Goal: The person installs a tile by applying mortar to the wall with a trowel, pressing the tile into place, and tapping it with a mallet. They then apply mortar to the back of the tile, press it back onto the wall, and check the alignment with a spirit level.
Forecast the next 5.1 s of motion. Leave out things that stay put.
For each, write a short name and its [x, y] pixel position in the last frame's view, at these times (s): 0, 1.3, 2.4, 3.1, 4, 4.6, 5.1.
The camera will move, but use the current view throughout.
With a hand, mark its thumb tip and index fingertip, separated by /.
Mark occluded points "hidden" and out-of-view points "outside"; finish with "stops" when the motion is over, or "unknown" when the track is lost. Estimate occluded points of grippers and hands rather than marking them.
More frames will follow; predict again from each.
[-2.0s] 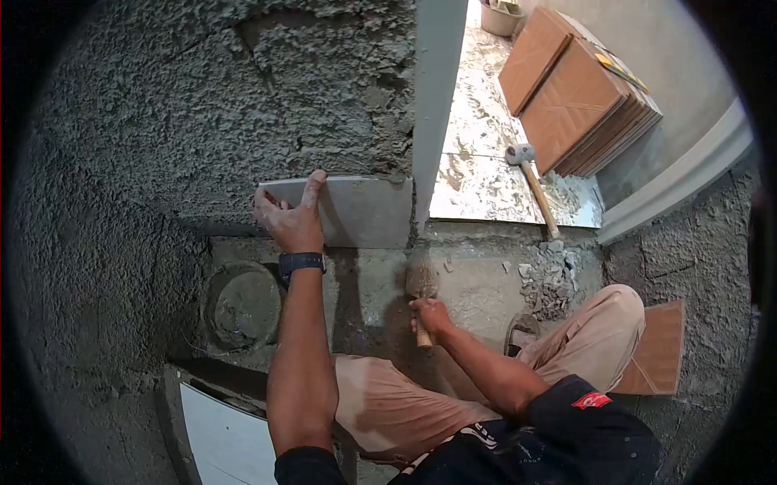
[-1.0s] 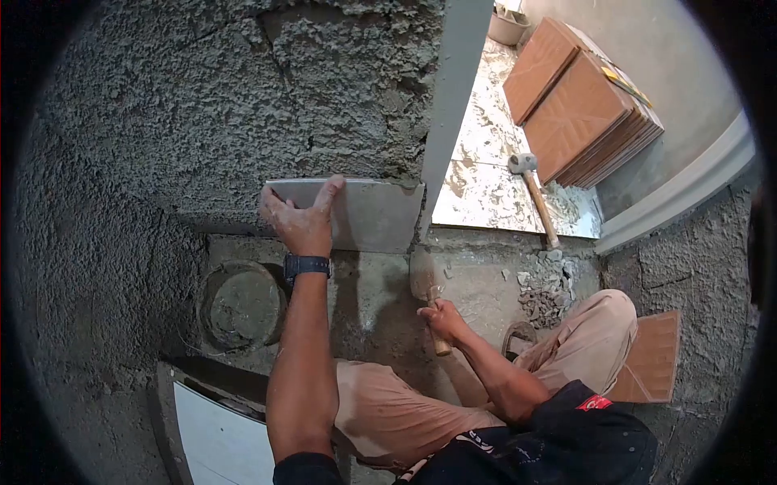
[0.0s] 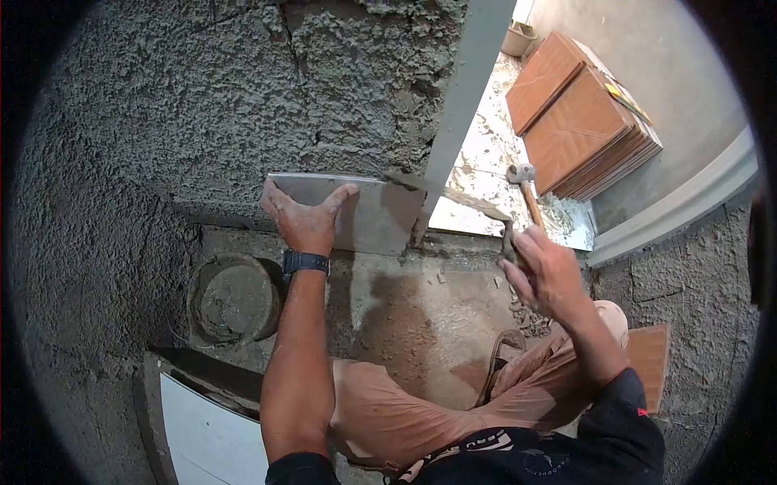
steel trowel with wooden handle: [476, 206] [421, 293] [425, 296] [416, 279] [435, 220] [437, 205] [451, 219]
right hand: [507, 268]/[515, 246] [411, 315]/[416, 320] [416, 322]/[423, 323] [426, 337]/[432, 329] [501, 233]/[501, 227] [508, 214]/[510, 214] [517, 224]/[521, 219]

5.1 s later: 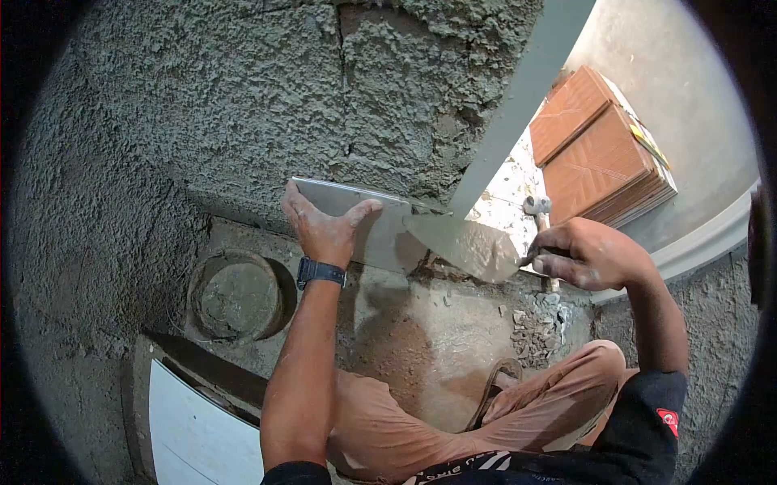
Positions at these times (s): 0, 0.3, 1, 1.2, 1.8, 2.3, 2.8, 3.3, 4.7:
steel trowel with wooden handle: [474, 249] [472, 256] [456, 234] [457, 238] [427, 311] [433, 292] [428, 292] [443, 272] [370, 208]
right hand: [538, 261]/[540, 256] [533, 279]/[537, 272] [520, 257]/[524, 253] [522, 260]/[524, 257] [453, 330]/[458, 323] [453, 307]/[459, 305] [455, 311]/[460, 305] [500, 296]/[503, 279] [431, 218]/[441, 221]

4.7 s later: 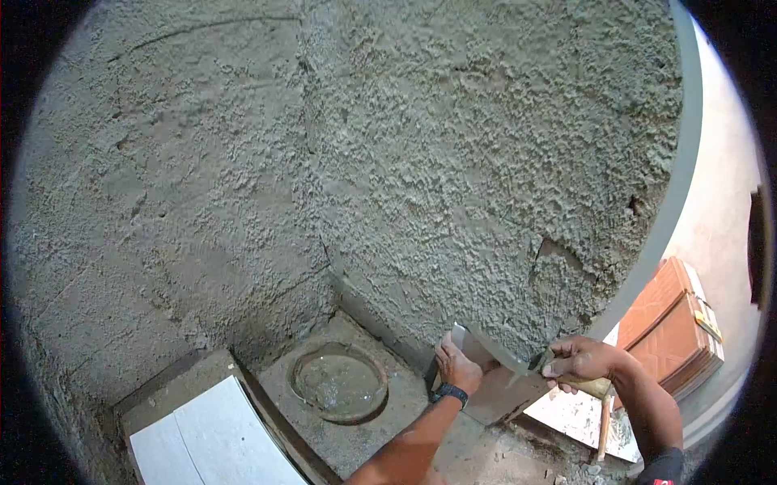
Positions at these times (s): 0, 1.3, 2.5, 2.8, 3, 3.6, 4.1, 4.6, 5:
steel trowel with wooden handle: [510, 360] [512, 362] [516, 456] [497, 456] [498, 458] [485, 452] [512, 444] [570, 411] [471, 452]
left hand: [472, 357]/[447, 334] [476, 360]/[445, 330] [501, 360]/[446, 332] [499, 359]/[446, 330] [496, 358]/[446, 331] [493, 354]/[450, 330] [498, 356]/[450, 330] [503, 361]/[447, 330] [504, 360]/[445, 331]
right hand: [545, 375]/[548, 378] [542, 374]/[549, 378] [533, 479]/[544, 472] outside/[506, 481] outside/[500, 484] [453, 475]/[466, 474] [480, 472]/[486, 473] [522, 480]/[529, 460] outside/[472, 480]

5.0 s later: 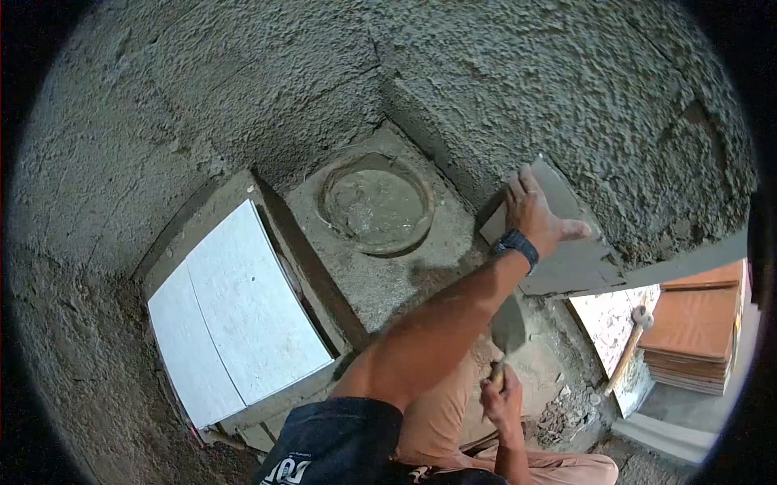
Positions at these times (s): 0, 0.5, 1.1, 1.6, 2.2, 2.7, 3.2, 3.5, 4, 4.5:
steel trowel with wooden handle: [507, 330] [379, 219] [362, 226] [364, 220] [492, 319] [555, 324] [551, 283] [535, 306] [537, 289] [546, 286]
left hand: [583, 231]/[521, 165] [581, 230]/[521, 164] [581, 233]/[521, 167] [580, 232]/[521, 167] [579, 226]/[529, 167] [573, 221]/[526, 165] [572, 220]/[533, 168] [567, 214]/[536, 173] [565, 212]/[536, 174] [570, 219]/[526, 166]
right hand: [492, 378]/[497, 365] [386, 243]/[385, 245] [380, 252]/[395, 250] [401, 236]/[393, 243] [466, 364]/[469, 356] [517, 354]/[528, 350] [522, 298]/[532, 298] [507, 325]/[520, 322] [508, 306]/[522, 301] [517, 302]/[529, 299]

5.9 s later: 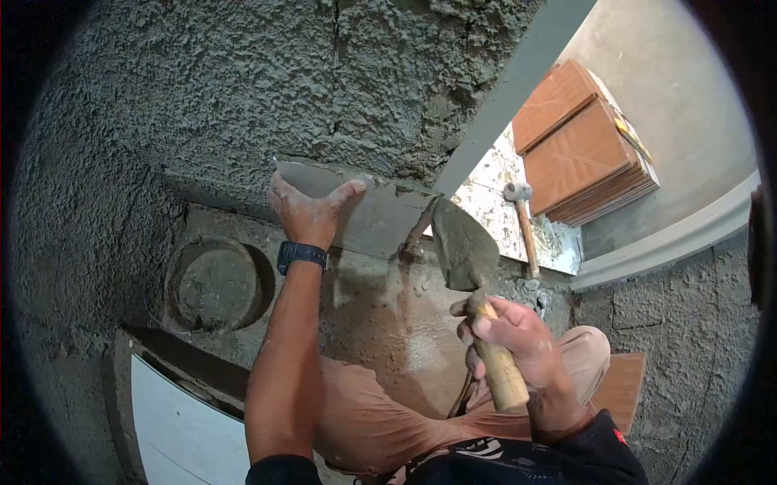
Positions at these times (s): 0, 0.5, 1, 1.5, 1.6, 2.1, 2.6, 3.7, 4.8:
steel trowel with wooden handle: [467, 261] [474, 232] [455, 228] [451, 224] [452, 267] [244, 284] [310, 294] [261, 268] [241, 282]
right hand: [478, 321]/[466, 318] [461, 306]/[471, 296] [473, 294]/[481, 282] [426, 308]/[426, 288] [428, 330]/[427, 318] [284, 298]/[283, 307] [314, 320]/[307, 303] [307, 276]/[297, 257] [293, 302]/[287, 275]

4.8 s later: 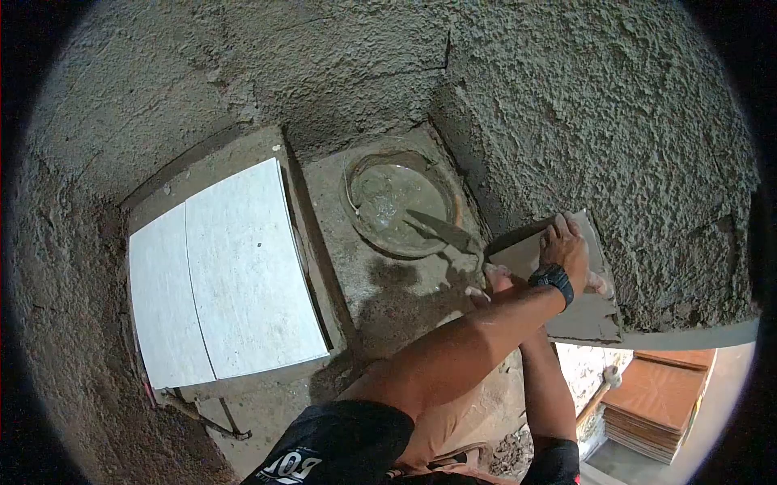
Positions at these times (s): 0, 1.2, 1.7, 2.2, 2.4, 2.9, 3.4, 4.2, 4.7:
steel trowel with wooden handle: [449, 235] [430, 230] [416, 234] [419, 223] [436, 229] [515, 359] [640, 375] [642, 330] [598, 330]
left hand: [591, 288]/[563, 215] [592, 289]/[567, 218] [589, 285]/[564, 216] [591, 287]/[565, 217] [591, 286]/[563, 215] [595, 287]/[570, 216] [597, 288]/[563, 210] [589, 284]/[562, 209] [577, 268]/[567, 211]
right hand: [472, 296]/[485, 274] [471, 241]/[473, 238] [437, 255]/[452, 248] [459, 249]/[472, 244] [464, 276]/[472, 272] [506, 410]/[508, 398] [622, 429]/[637, 416] [621, 386]/[643, 374] [590, 382]/[610, 368]

